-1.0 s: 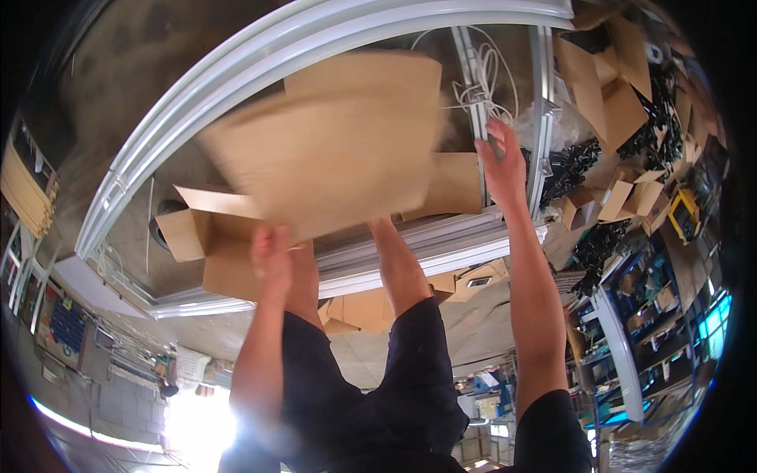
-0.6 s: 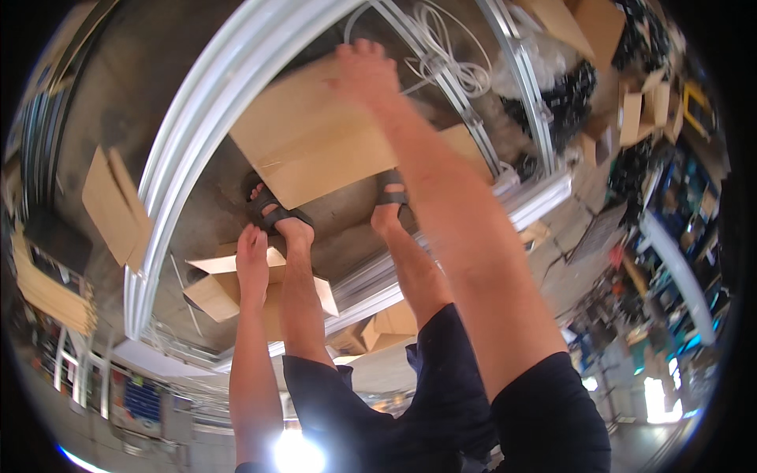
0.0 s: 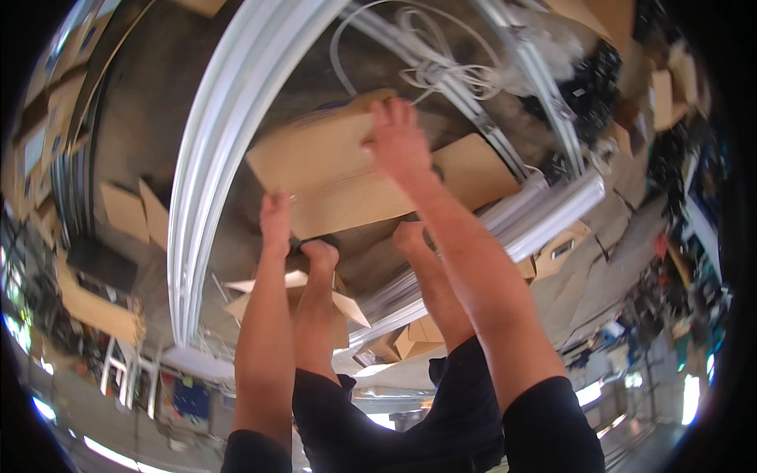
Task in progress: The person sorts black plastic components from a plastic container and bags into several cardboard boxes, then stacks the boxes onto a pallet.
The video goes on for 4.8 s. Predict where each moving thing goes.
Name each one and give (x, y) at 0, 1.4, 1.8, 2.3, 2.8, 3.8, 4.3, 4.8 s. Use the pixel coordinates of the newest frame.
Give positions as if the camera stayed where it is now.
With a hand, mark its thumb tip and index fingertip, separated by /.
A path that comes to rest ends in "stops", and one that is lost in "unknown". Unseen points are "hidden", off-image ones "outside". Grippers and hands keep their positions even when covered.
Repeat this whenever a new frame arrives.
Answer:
taped cardboard box with label: (331, 169) (300, 190) (301, 185) (321, 179) (308, 197) (324, 169) stops
left hand: (284, 189)/(286, 189) (296, 202)/(298, 195) (299, 198)/(300, 192) (308, 195)/(326, 190) (336, 243)/(329, 226) (330, 255)/(323, 235) (324, 383)/(296, 358) (255, 372)/(258, 351)
right hand: (371, 146)/(380, 105) (304, 135)/(307, 90) (301, 137)/(301, 92) (295, 115)/(315, 90) (301, 141)/(331, 110) (367, 164)/(379, 117) (408, 327)/(419, 312) (462, 283)/(474, 247)

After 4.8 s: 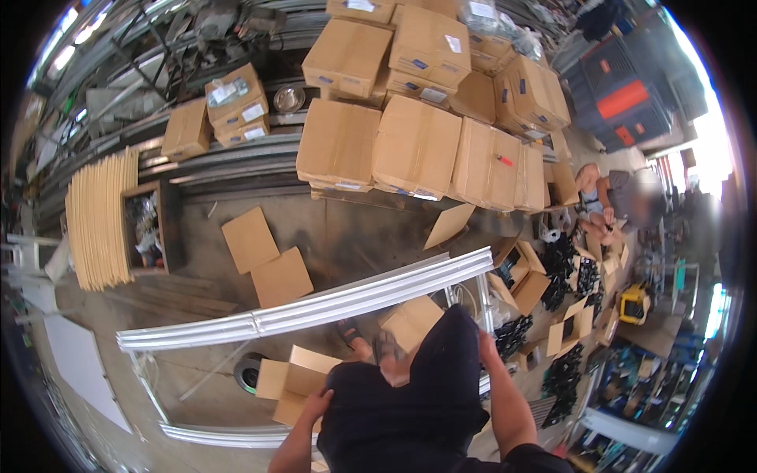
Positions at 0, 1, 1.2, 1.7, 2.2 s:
taped cardboard box with label: (416, 148) (416, 148) (397, 145) (408, 164) (402, 165)
left hand: (332, 390)/(324, 386) (365, 124)/(360, 113) (400, 107)/(396, 98) (403, 125)/(399, 117) (390, 138)/(392, 118)
right hand: (474, 331)/(472, 334) (423, 122)/(437, 117) (416, 113)/(428, 116) (416, 129)/(432, 125) (408, 159)/(424, 154)

